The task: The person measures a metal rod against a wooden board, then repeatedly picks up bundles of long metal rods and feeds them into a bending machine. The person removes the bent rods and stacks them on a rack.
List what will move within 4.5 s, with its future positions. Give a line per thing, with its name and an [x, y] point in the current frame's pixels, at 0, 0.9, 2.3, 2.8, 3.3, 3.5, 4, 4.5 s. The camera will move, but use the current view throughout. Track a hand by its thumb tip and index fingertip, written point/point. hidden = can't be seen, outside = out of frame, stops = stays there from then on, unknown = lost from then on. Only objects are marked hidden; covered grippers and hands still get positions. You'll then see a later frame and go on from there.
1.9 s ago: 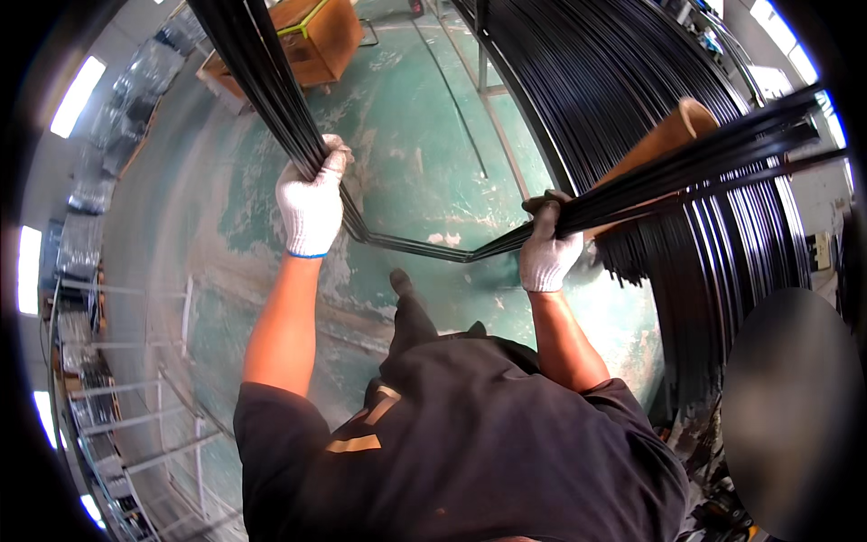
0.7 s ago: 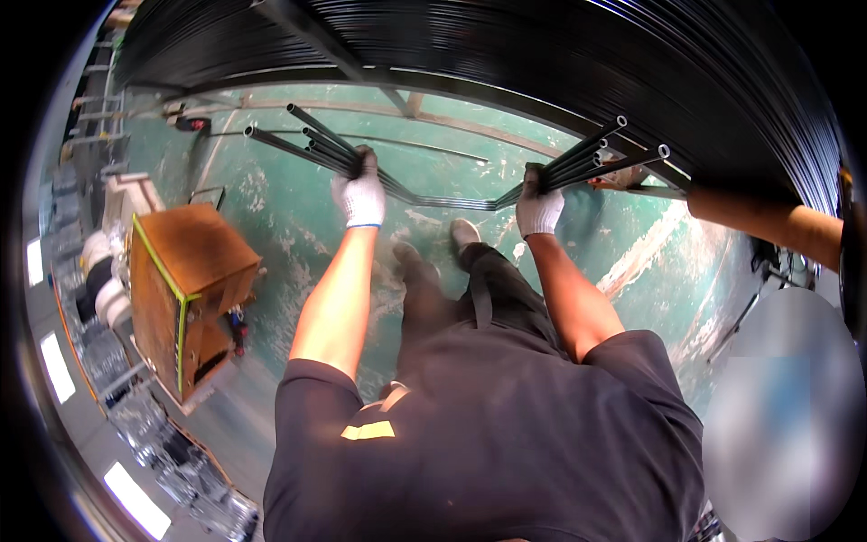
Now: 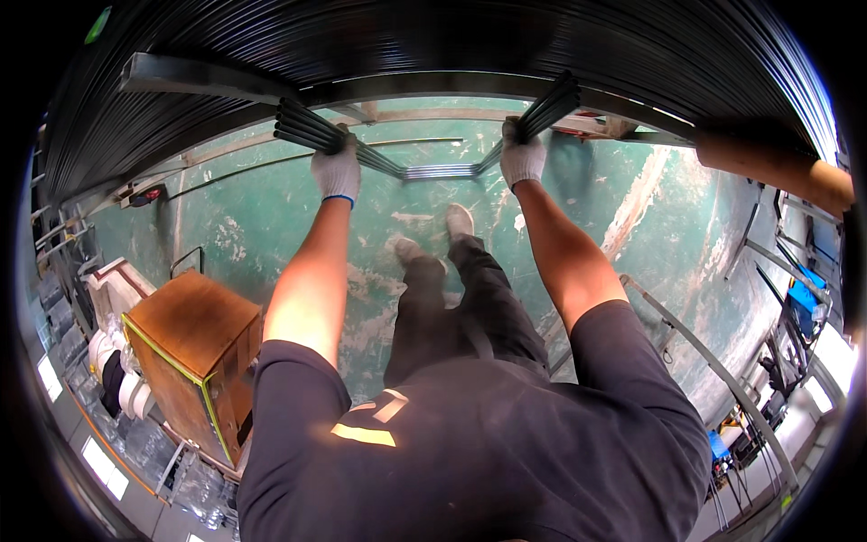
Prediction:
bundle of U-shaped black rods: [439, 172] [410, 204] hidden hidden hidden hidden hidden hidden
single U-shaped black rod: hidden [380, 262] [168, 327] [183, 350] [180, 367] [182, 367] [180, 363] [165, 379]
left hand: [350, 132]/[344, 129] [289, 256]/[290, 255] [181, 409]/[183, 413] [207, 408]/[209, 409] [190, 380]/[190, 380] [188, 376]/[191, 379] [189, 377]/[191, 378] [146, 404]/[155, 403]
right hand: [507, 125]/[512, 122] [449, 168]/[471, 175] [125, 302]/[128, 301] [150, 341]/[153, 338] [167, 359]/[167, 360] [169, 359]/[169, 361] [158, 355]/[156, 354] [145, 383]/[145, 382]

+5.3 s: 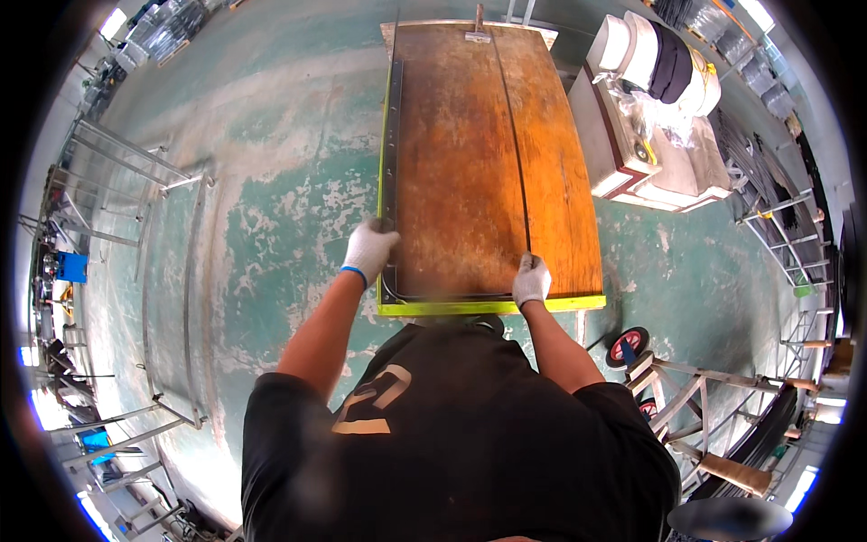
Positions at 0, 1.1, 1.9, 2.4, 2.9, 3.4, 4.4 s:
single U-shaped black rod: [457, 297] [459, 301] [461, 300] [495, 305] stops
green tape measure: hidden hidden hidden hidden outside outside [294, 191]
left hand: [395, 234]/[391, 226] [423, 309]/[426, 302] [426, 311]/[427, 305] [436, 357]/[437, 353] [437, 344]/[439, 344] [461, 413]/[465, 414] [307, 185]/[335, 190]
right hand: [526, 251]/[525, 261] [485, 304]/[486, 300] [487, 302]/[489, 299] [499, 365]/[505, 359] [547, 496]/[559, 500] outside [310, 215]/[317, 189]

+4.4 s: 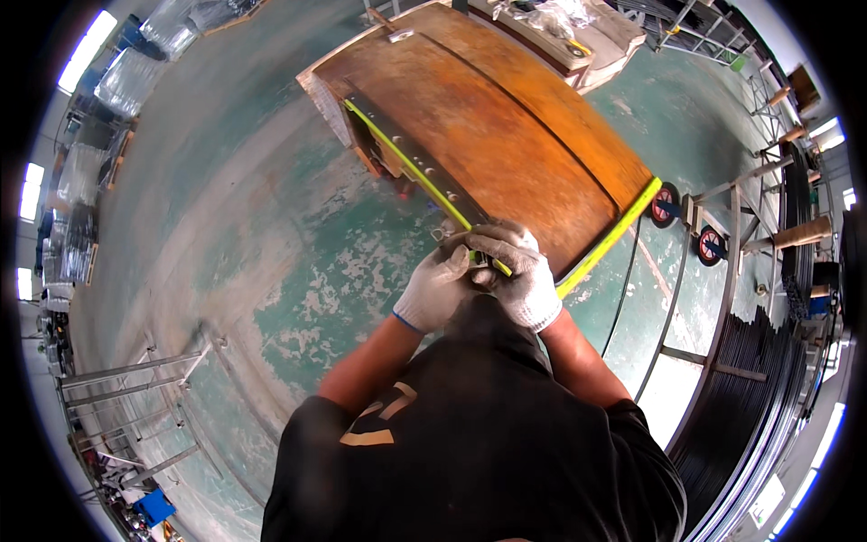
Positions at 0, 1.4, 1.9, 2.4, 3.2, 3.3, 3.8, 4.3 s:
green tape measure: [477, 257] [280, 98] [282, 139] [292, 137] [298, 130] [298, 130] [299, 129] [327, 76]
left hand: [462, 244]/[485, 232] [298, 121]/[302, 126] [291, 129]/[288, 139] [301, 125]/[296, 136] [305, 123]/[302, 134] [306, 124]/[302, 134] [307, 122]/[302, 133] [338, 73]/[329, 80]
right hand: [481, 273]/[478, 242] [364, 51]/[376, 58] [435, 43]/[454, 38] [438, 68]/[462, 53] [444, 71]/[466, 55] [444, 71]/[466, 56] [443, 72]/[466, 56] [485, 81]/[495, 79]

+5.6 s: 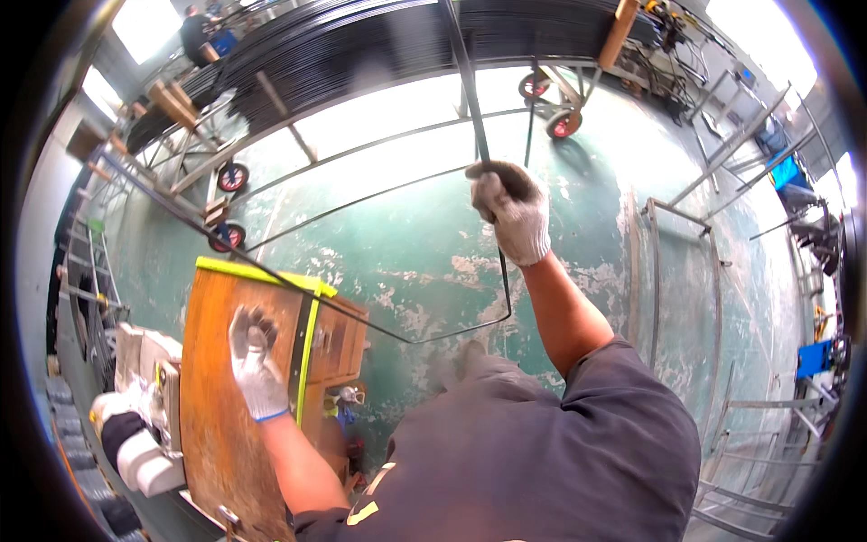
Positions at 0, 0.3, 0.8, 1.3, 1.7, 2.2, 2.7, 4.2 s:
bundle of U-shaped black rods: hidden [502, 171] [502, 171] [502, 171] [502, 171] [505, 170] [515, 169] [710, 174]
single U-shaped black rod: [461, 331] [500, 238] [503, 144] [521, 112] [525, 99] [526, 95] hidden hidden
left hand: [250, 325]/[246, 306] [375, 155]/[382, 155] [465, 90]/[462, 95] [476, 73]/[471, 78] [473, 70]/[466, 75] [471, 69]/[461, 72] [501, 70]/[497, 71] [727, 68]/[725, 70]
right hand: [483, 167]/[472, 170] [548, 124]/[540, 133] [558, 95]/[562, 99] [550, 77]/[551, 82] [537, 71]/[540, 75] [531, 58]/[537, 61] [561, 70]/[564, 77] [734, 122]/[739, 120]

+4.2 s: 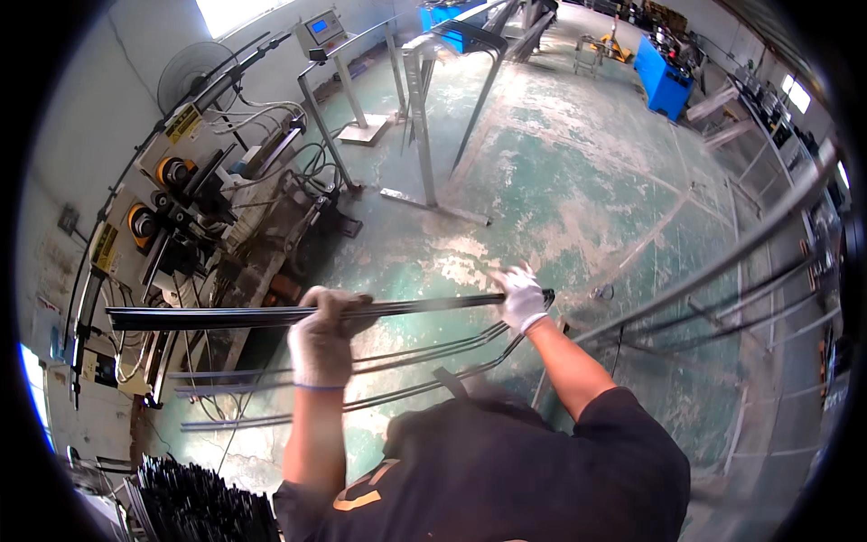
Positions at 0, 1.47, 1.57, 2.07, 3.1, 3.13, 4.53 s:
bundle of U-shaped black rods: [515, 329] [458, 58] [448, 57] [472, 54] hidden hidden hidden
left hand: [333, 290]/[340, 304] [319, 195]/[324, 193] [321, 194]/[325, 192] [326, 213]/[326, 215] [194, 529]/[195, 536] outside outside
right hand: [492, 303]/[494, 276] [417, 43]/[415, 33] [416, 42]/[421, 37] [440, 28]/[448, 23] [134, 381]/[127, 383] [127, 400]/[121, 402] [163, 519]/[152, 501]

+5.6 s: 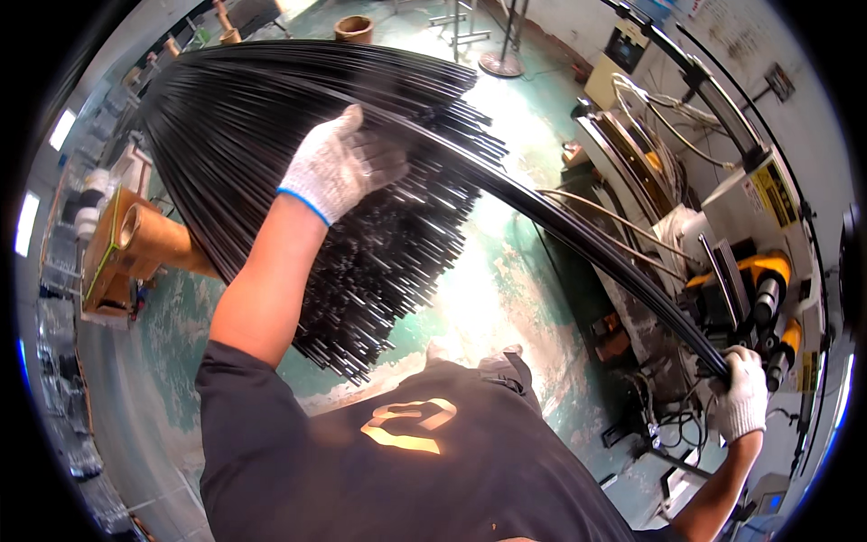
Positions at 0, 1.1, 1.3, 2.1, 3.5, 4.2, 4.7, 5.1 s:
bundle of straight black rods: [433, 146] [732, 350] [735, 328] [728, 304] [711, 291] [714, 280] [690, 260] [689, 246]
left hand: [354, 106]/[383, 131] [706, 206]/[708, 216] [721, 235]/[725, 243] [677, 178]/[680, 191] [677, 176]/[678, 184] [660, 152]/[663, 164] [546, 53]/[555, 60] [549, 52]/[548, 48]
right hand: [719, 379]/[727, 362] [735, 446]/[738, 441] [741, 390]/[744, 385] [751, 353]/[749, 348] [727, 353]/[732, 349] [737, 373]/[733, 366] [683, 385]/[681, 395] [648, 382]/[633, 380]

